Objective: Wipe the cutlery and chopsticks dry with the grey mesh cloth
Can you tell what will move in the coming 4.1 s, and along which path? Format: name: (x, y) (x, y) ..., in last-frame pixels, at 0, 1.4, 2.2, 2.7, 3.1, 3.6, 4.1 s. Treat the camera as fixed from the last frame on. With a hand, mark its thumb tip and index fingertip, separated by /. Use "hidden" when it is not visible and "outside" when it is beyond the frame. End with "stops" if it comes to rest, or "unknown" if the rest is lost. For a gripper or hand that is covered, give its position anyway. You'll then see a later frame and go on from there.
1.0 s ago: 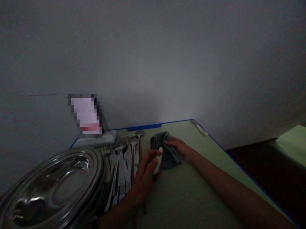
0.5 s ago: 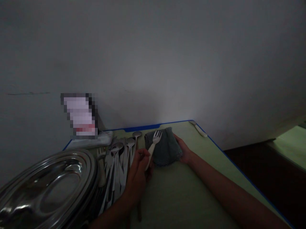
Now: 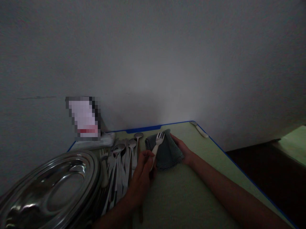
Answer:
small fork with cream handle: (155, 149) (152, 150) (153, 150) (152, 159) (152, 157) (154, 158) (152, 151)
grey mesh cloth: (166, 150) (160, 148) (159, 149) (153, 148) (151, 149) (155, 148) (160, 150)
left hand: (153, 158)/(153, 157) (152, 161)/(151, 159) (154, 160)/(153, 158) (156, 164)/(158, 163) (155, 163)/(157, 163) (156, 164)/(153, 152) (152, 158)/(149, 150)
right hand: (166, 135)/(157, 138) (162, 136)/(155, 136) (159, 136)/(154, 143) (154, 141)/(153, 141) (154, 142)/(152, 142) (153, 142)/(152, 141) (159, 137)/(151, 140)

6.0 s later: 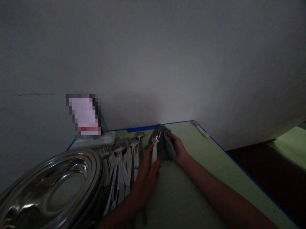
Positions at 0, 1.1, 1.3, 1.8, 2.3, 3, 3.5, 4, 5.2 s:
small fork with cream handle: (155, 148) (163, 148) (161, 148) (158, 152) (161, 151) (159, 151) (160, 149) (160, 147) hidden
grey mesh cloth: (164, 142) (159, 141) (157, 142) (156, 143) (156, 143) (156, 143) (161, 144) hidden (158, 146)
left hand: (157, 158)/(154, 145) (160, 160)/(163, 154) (161, 161)/(164, 158) (162, 161)/(165, 165) (162, 166)/(167, 165) (162, 162)/(166, 165) (162, 162)/(166, 166) (160, 160)/(164, 161) unknown
right hand: (165, 135)/(160, 135) (164, 132)/(160, 133) (161, 134)/(158, 135) (159, 136)/(157, 140) (162, 132)/(158, 139) (159, 137)/(157, 136) (167, 129)/(159, 136) unknown

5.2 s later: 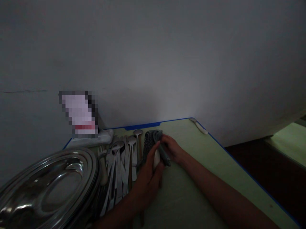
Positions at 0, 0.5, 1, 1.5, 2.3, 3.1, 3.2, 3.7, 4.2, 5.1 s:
small fork with cream handle: hidden (156, 159) (157, 156) (156, 157) (161, 153) (160, 155) (161, 154) (155, 155) (155, 153) (155, 150)
grey mesh cloth: (156, 144) (157, 145) (158, 143) (155, 143) (161, 140) (160, 139) (161, 139) (158, 142) (155, 141) (155, 140)
right hand: (159, 142)/(156, 138) (156, 139)/(153, 138) (160, 141)/(158, 138) (157, 136)/(155, 135) (164, 128)/(156, 131) (165, 126)/(160, 131) (166, 126)/(160, 131) (159, 131)/(155, 134) (158, 131)/(155, 134) (160, 130)/(158, 132)

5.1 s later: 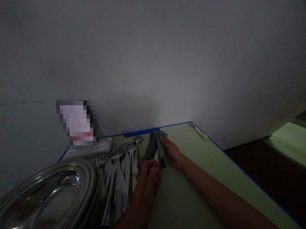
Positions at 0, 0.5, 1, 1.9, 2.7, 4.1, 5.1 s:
small fork with cream handle: (156, 158) (159, 157) (152, 152) (159, 155) (162, 158) (163, 159) (164, 162)
grey mesh cloth: (155, 147) (157, 146) (163, 146) (164, 147) (167, 149) stops
left hand: (155, 166)/(158, 168) (161, 170)/(166, 171) (158, 167)/(161, 164) (162, 172)/(168, 169) (163, 173)/(169, 174) (164, 173)/(170, 175) (166, 177)/(171, 179)
right hand: (160, 136)/(158, 139) (164, 134)/(156, 139) (166, 134)/(163, 139) (166, 136)/(167, 139) (165, 135)/(160, 142) (167, 133)/(161, 138) (163, 134)/(163, 142)

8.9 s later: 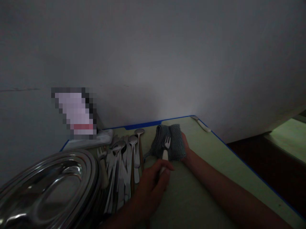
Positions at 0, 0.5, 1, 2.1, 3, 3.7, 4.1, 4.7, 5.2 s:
right hand: (173, 127)/(173, 132) (171, 127)/(170, 131) (166, 128)/(162, 132) (170, 123)/(161, 129) (172, 122)/(160, 127) (165, 127)/(158, 130) (165, 129)/(159, 130) (169, 124)/(160, 127) (166, 127)/(159, 129)

